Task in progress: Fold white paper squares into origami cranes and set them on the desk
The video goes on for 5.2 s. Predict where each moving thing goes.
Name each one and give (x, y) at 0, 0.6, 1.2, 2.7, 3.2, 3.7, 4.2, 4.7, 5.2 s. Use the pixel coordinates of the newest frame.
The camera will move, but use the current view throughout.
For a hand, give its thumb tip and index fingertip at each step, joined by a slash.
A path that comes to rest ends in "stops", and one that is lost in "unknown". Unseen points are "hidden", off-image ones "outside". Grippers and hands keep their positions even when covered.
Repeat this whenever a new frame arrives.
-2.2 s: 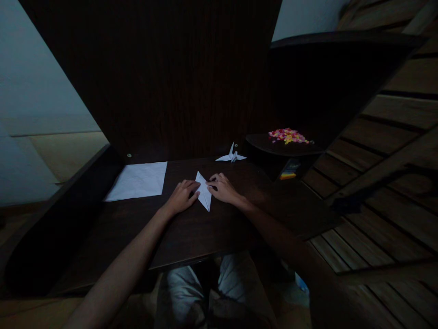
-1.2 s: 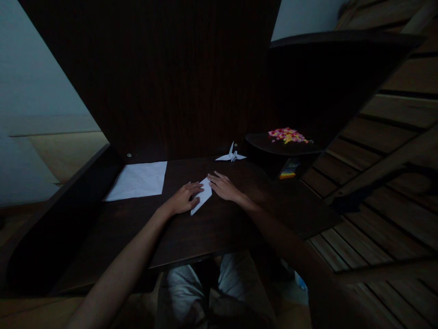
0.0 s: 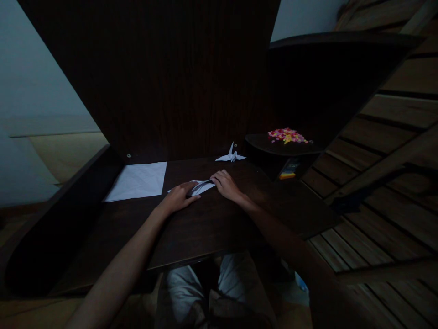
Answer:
left hand: (200, 198)/(200, 184) (194, 185)/(196, 183) (199, 185)/(198, 185) (197, 191)/(198, 186) (194, 191)/(197, 186) (193, 192)/(198, 185) (199, 194)/(198, 183) stops
right hand: (212, 179)/(209, 182) (217, 171)/(213, 168) (206, 183)/(209, 187) (206, 191)/(204, 188) (209, 189)/(203, 187) (209, 188)/(201, 185) (209, 190)/(200, 189) (206, 192)/(201, 187) (206, 191)/(202, 183)

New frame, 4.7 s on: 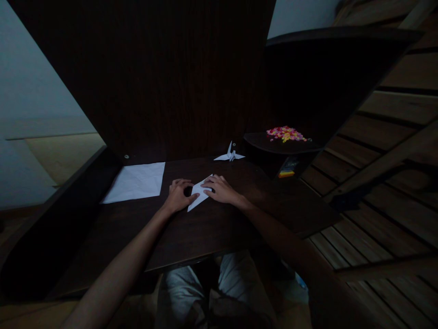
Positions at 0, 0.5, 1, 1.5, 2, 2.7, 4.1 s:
left hand: (198, 195)/(194, 187) (195, 193)/(197, 183) (197, 193)/(200, 187) (197, 197)/(201, 192) (202, 205)/(201, 198) (198, 196)/(201, 194) (200, 204)/(203, 189)

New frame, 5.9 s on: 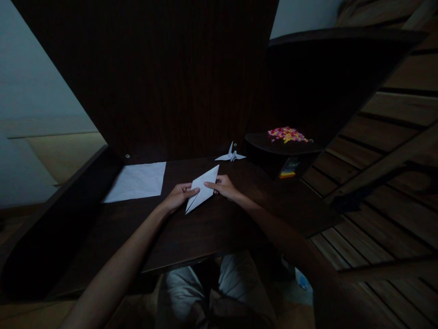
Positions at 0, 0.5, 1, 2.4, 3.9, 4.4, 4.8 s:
partly folded white origami paper: (203, 188) (202, 191) (207, 190) (208, 195) (199, 187) stops
left hand: (201, 191)/(203, 188) (203, 193)/(202, 192) (202, 192)/(204, 193) (208, 197)/(209, 198) (202, 187)/(200, 189) stops

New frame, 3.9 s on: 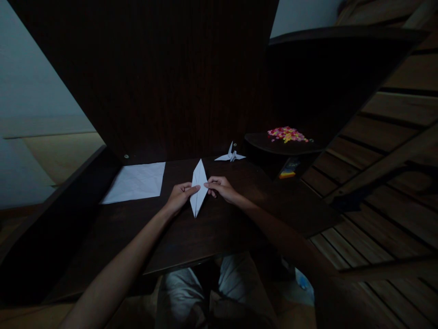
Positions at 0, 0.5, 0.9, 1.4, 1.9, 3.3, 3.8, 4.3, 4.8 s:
left hand: (201, 187)/(200, 189) (201, 187)/(199, 189) (203, 189)/(200, 190) (206, 193)/(206, 192) (206, 198)/(208, 195) (198, 183)/(199, 190) (200, 186)/(196, 182) (198, 192)/(198, 192) (194, 201)/(200, 198)
right hand: (204, 185)/(208, 188) (205, 187)/(206, 189) (203, 189)/(207, 191) (202, 188)/(209, 193) (205, 180)/(207, 191) (201, 190)/(207, 195) (203, 188)/(207, 182) (204, 192)/(201, 192) (208, 198)/(204, 197)

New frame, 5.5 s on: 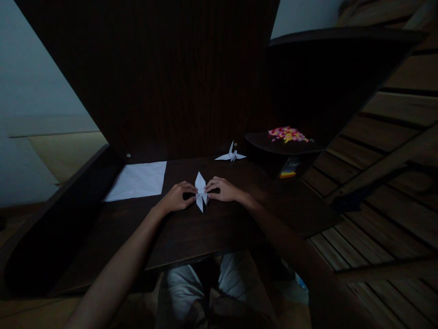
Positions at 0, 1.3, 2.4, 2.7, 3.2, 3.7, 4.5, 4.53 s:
left hand: (197, 198)/(201, 196) (197, 192)/(194, 185) (197, 190)/(197, 186) (196, 191)/(197, 185) (196, 190)/(200, 185) (199, 194)/(204, 188) stops

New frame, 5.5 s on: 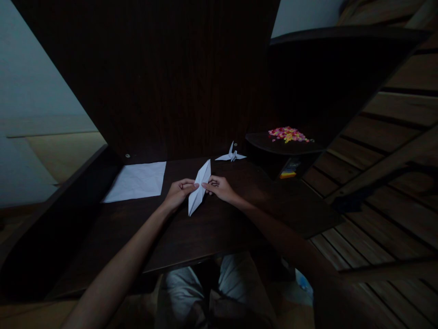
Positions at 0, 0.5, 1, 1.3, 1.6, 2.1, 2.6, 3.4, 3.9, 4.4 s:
right hand: (202, 185)/(206, 187) (203, 186)/(209, 186) (203, 185)/(212, 178) (203, 188)/(208, 186) (203, 185)/(206, 188) (204, 183)/(207, 186) (203, 186)/(206, 186) (203, 186)/(210, 180) (205, 185)/(206, 183) (208, 186)/(205, 181)

